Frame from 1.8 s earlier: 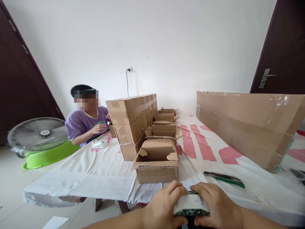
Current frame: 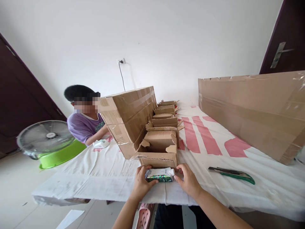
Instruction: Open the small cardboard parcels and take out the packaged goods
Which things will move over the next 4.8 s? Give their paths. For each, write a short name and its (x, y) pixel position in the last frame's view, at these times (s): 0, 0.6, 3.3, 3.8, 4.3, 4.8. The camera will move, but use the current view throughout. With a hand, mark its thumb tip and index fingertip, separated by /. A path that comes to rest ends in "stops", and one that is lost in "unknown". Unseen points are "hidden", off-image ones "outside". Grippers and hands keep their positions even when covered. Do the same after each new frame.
green and white packet: (160, 175) (161, 174) (154, 172) stops
green utility knife: (233, 175) (233, 175) (233, 175) (225, 170) (184, 164) (187, 172)
left hand: (155, 179)/(151, 169) (156, 177)/(151, 169) (163, 209)/(162, 181) (165, 218)/(164, 182) (166, 218)/(161, 176) (166, 217)/(161, 176)
right hand: (178, 177)/(177, 170) (176, 176)/(176, 173) (230, 205)/(220, 184) (235, 174)/(229, 168) (200, 163)/(189, 159) (201, 172)/(188, 172)

